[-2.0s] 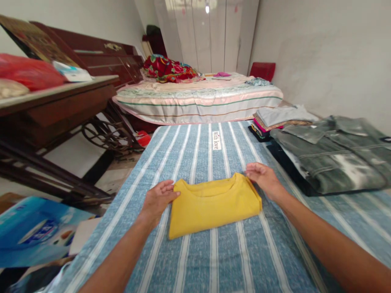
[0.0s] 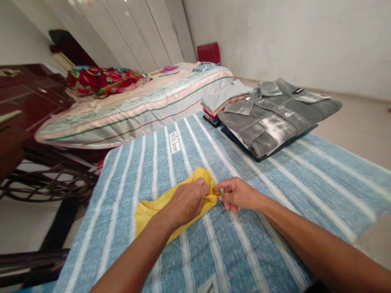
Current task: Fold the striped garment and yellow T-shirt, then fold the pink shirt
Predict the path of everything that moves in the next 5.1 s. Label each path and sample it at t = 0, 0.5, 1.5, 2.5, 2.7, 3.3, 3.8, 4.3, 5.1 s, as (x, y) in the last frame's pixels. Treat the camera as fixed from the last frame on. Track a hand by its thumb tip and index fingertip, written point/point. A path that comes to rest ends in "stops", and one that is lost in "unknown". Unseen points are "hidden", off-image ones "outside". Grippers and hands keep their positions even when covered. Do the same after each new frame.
yellow T-shirt: (176, 203) (175, 204) (178, 209) (177, 211) (181, 215) (182, 218) (179, 223) (182, 219) (184, 217)
left hand: (201, 198)/(207, 199) (207, 192)/(212, 195) (212, 184)/(216, 187) (189, 225)/(194, 215) (154, 244)/(155, 231) (146, 259)/(144, 248) (137, 258)/(136, 250) (142, 245)/(140, 242) (141, 247)/(142, 245)
right hand: (219, 199)/(214, 197) (219, 204)/(219, 205) (227, 203)/(226, 204) (219, 201)/(225, 203) (219, 201)/(223, 204) (216, 204)/(221, 199) (215, 208)/(221, 190) (209, 192)/(216, 191) (216, 194)/(217, 189)

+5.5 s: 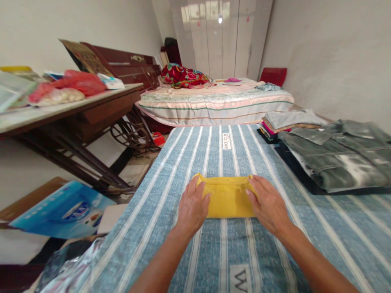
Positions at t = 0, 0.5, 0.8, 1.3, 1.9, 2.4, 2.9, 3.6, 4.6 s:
yellow T-shirt: (227, 198) (225, 197) (225, 199) (228, 199) (220, 202) (221, 198) (224, 200) (320, 138) hidden
left hand: (206, 196)/(203, 185) (221, 201)/(210, 186) (214, 192)/(205, 180) (200, 187)/(197, 180) (199, 180)/(193, 184) (201, 180)/(197, 179) (200, 185)/(197, 183) (268, 129)/(265, 125) (199, 212)/(199, 210)

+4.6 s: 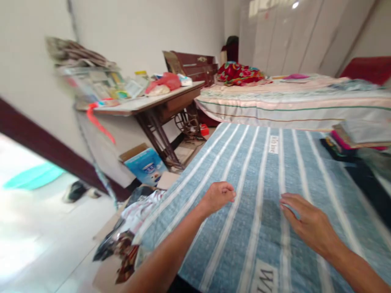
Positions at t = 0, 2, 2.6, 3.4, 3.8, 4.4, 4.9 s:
pink and white striped shirt: (142, 210) (142, 210) (130, 203) (257, 195) (258, 219) (250, 212) (254, 212)
right hand: (284, 208)/(279, 203) (244, 208)/(242, 210) (244, 218)/(242, 214) unknown

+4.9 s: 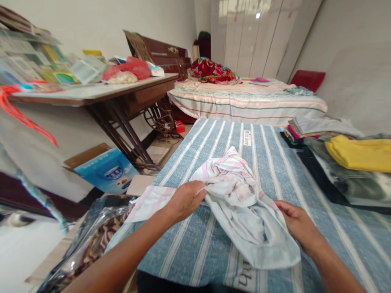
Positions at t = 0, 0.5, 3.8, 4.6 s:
pink and white striped shirt: (235, 199) (230, 186) (218, 192) (227, 192)
left hand: (204, 191)/(204, 198) (229, 180)/(218, 193) (232, 227)/(232, 221) (233, 195)/(232, 199)
right hand: (270, 211)/(264, 206) (234, 229)/(245, 193) (264, 205)/(262, 210) (273, 224)/(268, 231)

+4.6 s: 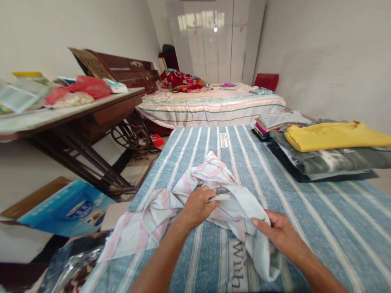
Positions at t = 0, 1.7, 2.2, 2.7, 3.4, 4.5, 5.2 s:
pink and white striped shirt: (211, 199) hidden (219, 194) (215, 160) (215, 159) (219, 161) (222, 157)

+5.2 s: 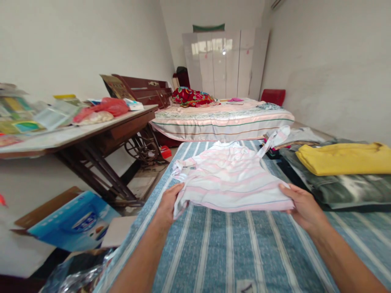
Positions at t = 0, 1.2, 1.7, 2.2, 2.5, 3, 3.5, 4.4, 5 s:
pink and white striped shirt: (231, 177) (232, 207) (234, 206) (234, 202) (235, 202) (231, 210) (229, 213) stops
left hand: (187, 187)/(189, 193) (184, 229)/(182, 240) (191, 234)/(187, 215) (190, 207)/(189, 199) (191, 207)/(190, 200) (170, 243)/(169, 245) (163, 244)/(156, 249) (226, 269)/(230, 271) (223, 273)/(231, 261)
right hand: (275, 188)/(274, 192) (302, 241)/(309, 251) (258, 276)/(250, 272) (260, 260)/(249, 254) (257, 258)/(250, 254) (262, 282)/(252, 279) (256, 292)/(251, 292) (263, 271)/(256, 272) (306, 287)/(289, 280)

